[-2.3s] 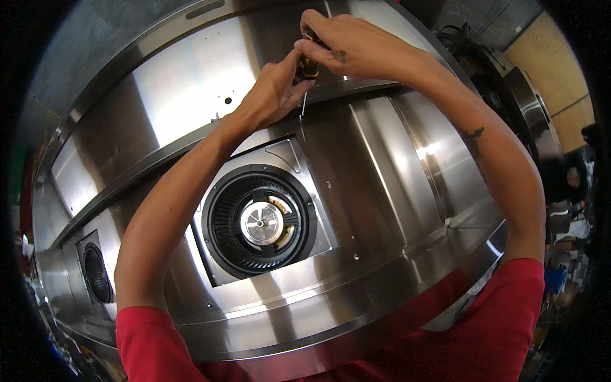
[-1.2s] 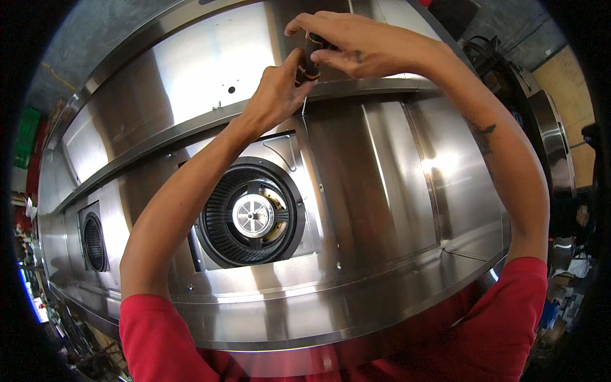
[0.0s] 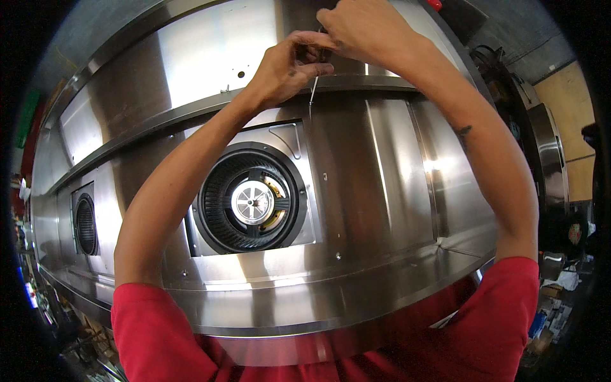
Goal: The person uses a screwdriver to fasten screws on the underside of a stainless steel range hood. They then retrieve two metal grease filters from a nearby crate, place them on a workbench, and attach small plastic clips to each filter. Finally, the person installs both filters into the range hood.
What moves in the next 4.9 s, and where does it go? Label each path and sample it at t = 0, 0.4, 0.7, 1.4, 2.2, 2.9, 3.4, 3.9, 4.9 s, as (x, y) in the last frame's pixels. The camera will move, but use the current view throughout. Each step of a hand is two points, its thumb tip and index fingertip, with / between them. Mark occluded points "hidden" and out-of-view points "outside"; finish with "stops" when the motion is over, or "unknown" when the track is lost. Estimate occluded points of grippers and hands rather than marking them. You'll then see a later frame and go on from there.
left hand: (330, 69)/(324, 51) (334, 69)/(328, 53) (336, 73)/(331, 52) (322, 78)/(321, 65) (331, 73)/(325, 55) (331, 76)/(325, 58) (340, 75)/(336, 51) (338, 66)/(338, 56) (317, 69)/(319, 54)
right hand: (316, 40)/(336, 24) (315, 42)/(344, 34) (317, 49)/(325, 32) (310, 51)/(331, 35) (323, 49)/(337, 34) (324, 48)/(338, 33) (329, 45)/(339, 25) (330, 53)/(342, 29) (321, 48)/(321, 29)

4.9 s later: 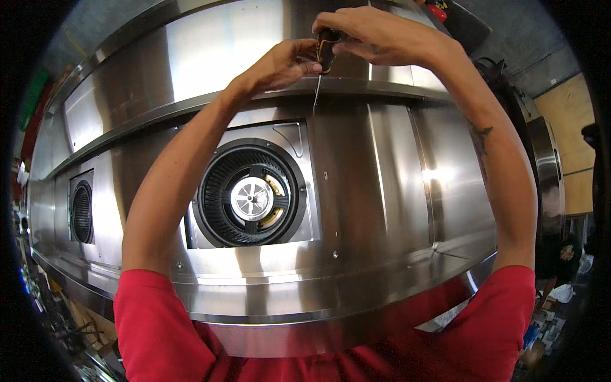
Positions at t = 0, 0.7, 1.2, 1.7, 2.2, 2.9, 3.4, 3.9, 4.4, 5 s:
black and yellow screwdriver: (325, 59) (323, 61) (343, 60) (329, 60) (324, 62) (324, 61) (326, 68) (330, 65) (328, 59) (324, 63)
left hand: (323, 70)/(326, 57) (332, 81)/(331, 66) (345, 81)/(347, 65) (343, 74)/(341, 57) (328, 74)/(332, 54) (333, 74)/(326, 60) (325, 74)/(325, 65) (336, 81)/(332, 63) (334, 78)/(324, 63) (330, 70)/(329, 60)
right hand: (329, 50)/(330, 32) (325, 56)/(333, 36) (344, 50)/(353, 40) (317, 43)/(352, 39) (319, 54)/(328, 35) (321, 46)/(336, 35) (313, 54)/(333, 48) (319, 55)/(337, 44) (324, 56)/(331, 39) (313, 38)/(339, 33)

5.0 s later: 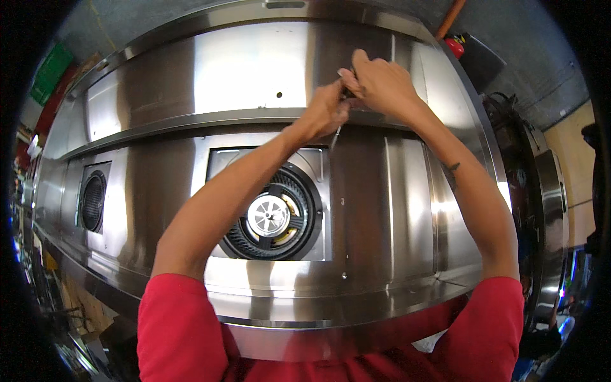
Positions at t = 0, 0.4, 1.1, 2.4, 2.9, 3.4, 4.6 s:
black and yellow screwdriver: (347, 95) (359, 102) (406, 192) (386, 263) (382, 277) (382, 281) (372, 278)
left hand: (352, 102)/(351, 92) (278, 98)/(279, 87) (253, 110)/(258, 99) (347, 276)/(348, 276) (366, 292)/(400, 264) (361, 291)/(386, 263) (360, 283)/(404, 262)
right hand: (341, 71)/(363, 68) (363, 82)/(383, 77) (419, 180)/(428, 171) (405, 288)/(408, 266) (379, 299)/(406, 272) (388, 317)/(398, 276) (388, 319)/(392, 282)

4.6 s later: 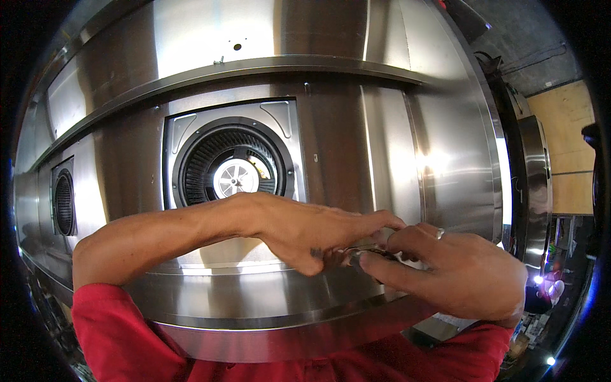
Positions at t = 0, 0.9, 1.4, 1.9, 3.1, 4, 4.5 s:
left hand: (346, 259)/(399, 233) (347, 271)/(370, 263) (340, 264)/(370, 253) (350, 266)/(375, 251) (355, 270)/(371, 257) (351, 269)/(361, 255) (346, 263)/(360, 253)
right hand: (383, 304)/(386, 260) (383, 291)/(396, 255) (390, 278)/(405, 245) (384, 280)/(395, 253) (384, 280)/(404, 248) (378, 276)/(405, 240) (383, 277)/(379, 238)

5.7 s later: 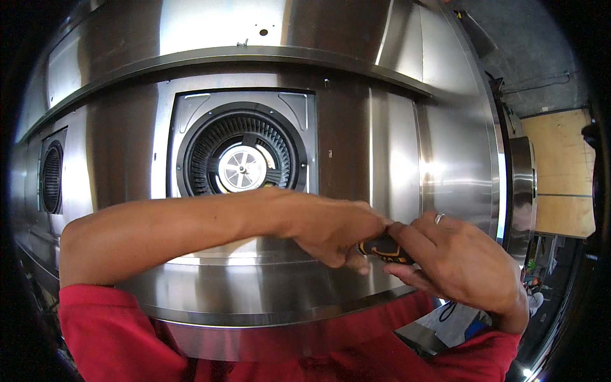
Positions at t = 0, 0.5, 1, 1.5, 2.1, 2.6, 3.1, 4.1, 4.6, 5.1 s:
black and yellow screwdriver: (374, 247) (381, 246) (378, 254) (382, 251) (382, 252) (380, 257) (384, 256) (149, 239) (145, 234) (149, 233)
left hand: (365, 260)/(378, 250) (355, 253)/(366, 251) (365, 266)/(380, 255) (376, 267)/(388, 247) (356, 260)/(371, 253) (361, 267)/(377, 256) (360, 261)/(374, 253) (147, 248)/(159, 236) (149, 246)/(158, 239) (153, 244)/(156, 240)
right hand: (393, 272)/(402, 241) (388, 264)/(420, 243) (405, 282)/(409, 252) (407, 276)/(416, 243) (395, 279)/(413, 250) (406, 287)/(405, 250) (391, 278)/(419, 254) (159, 284)/(122, 219) (133, 262)/(117, 214) (139, 265)/(123, 218)

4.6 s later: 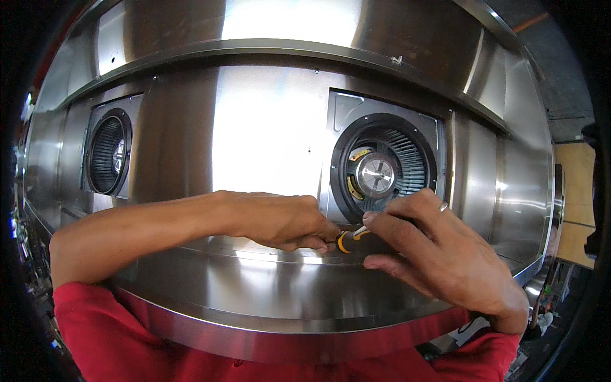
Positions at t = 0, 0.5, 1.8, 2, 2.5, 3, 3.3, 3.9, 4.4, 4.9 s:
black and yellow screwdriver: (351, 241) (351, 239) (330, 273) (331, 269) (329, 276) (326, 274) (325, 269) stops
left hand: (321, 251)/(325, 243) (322, 248)/(319, 243) (311, 285)/(360, 250) (308, 287)/(363, 247) (308, 273)/(372, 241) (292, 274)/(366, 247) (295, 275)/(356, 248) (300, 273)/(361, 240) (299, 274)/(356, 247) (302, 276)/(346, 248)
right hand: (376, 274)/(371, 223) (375, 276)/(367, 227) (358, 308)/(347, 278) (353, 331)/(354, 287) (358, 316)/(339, 271) (333, 317)/(364, 293) (351, 318)/(339, 288) (354, 320)/(360, 284) (345, 305)/(332, 280) (342, 313)/(347, 281)

